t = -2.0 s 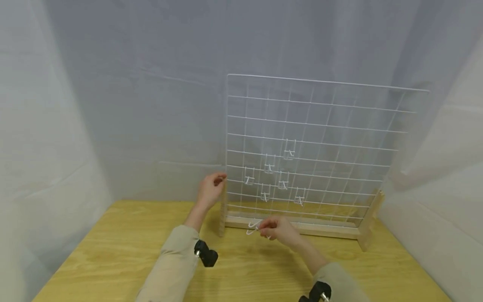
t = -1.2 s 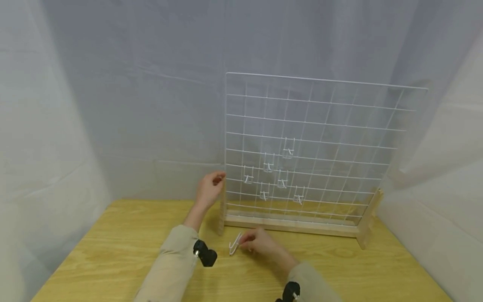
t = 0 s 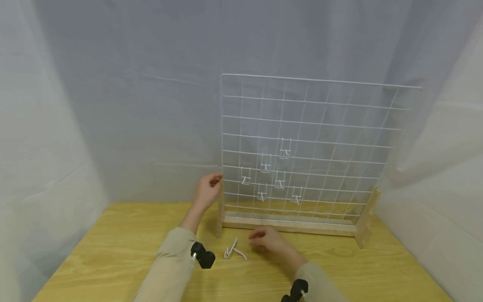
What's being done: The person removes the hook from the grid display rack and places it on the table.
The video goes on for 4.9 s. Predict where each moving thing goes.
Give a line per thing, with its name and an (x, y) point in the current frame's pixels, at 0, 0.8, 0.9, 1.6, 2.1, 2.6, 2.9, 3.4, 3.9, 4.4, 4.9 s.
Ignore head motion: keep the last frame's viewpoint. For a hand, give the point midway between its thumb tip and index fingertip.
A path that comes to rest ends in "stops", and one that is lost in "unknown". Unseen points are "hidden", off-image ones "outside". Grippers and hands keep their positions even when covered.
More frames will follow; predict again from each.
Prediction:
white wire hook: (297, 197) (297, 197) (297, 197) (296, 197) (294, 196) (295, 194) (292, 199) (281, 211) (270, 223) (265, 232) (261, 243)
right hand: (244, 237) (275, 214) (279, 211) (290, 195) (286, 195) (289, 194) (287, 200) (278, 211) (269, 223) (264, 232) (259, 242)

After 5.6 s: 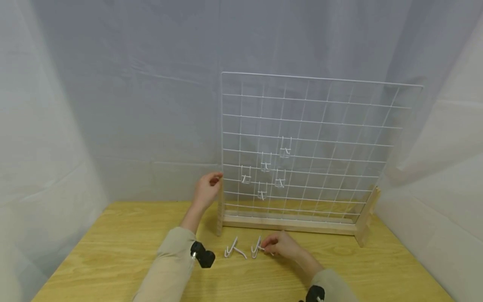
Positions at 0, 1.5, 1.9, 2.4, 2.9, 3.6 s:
right hand: (256, 245) (267, 226) (274, 212) (280, 197) (281, 185) (272, 180)

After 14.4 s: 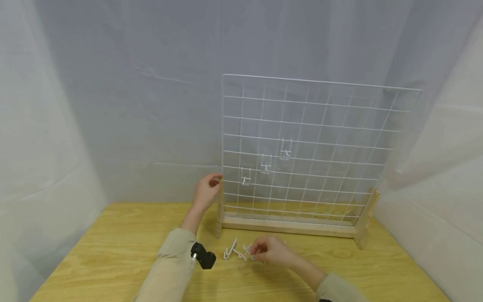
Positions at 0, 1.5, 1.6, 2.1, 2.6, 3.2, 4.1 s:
white wire hook: (248, 252) (234, 274) stops
right hand: (247, 253) (234, 272) (235, 274) (234, 274) (236, 262) (246, 228) (250, 196)

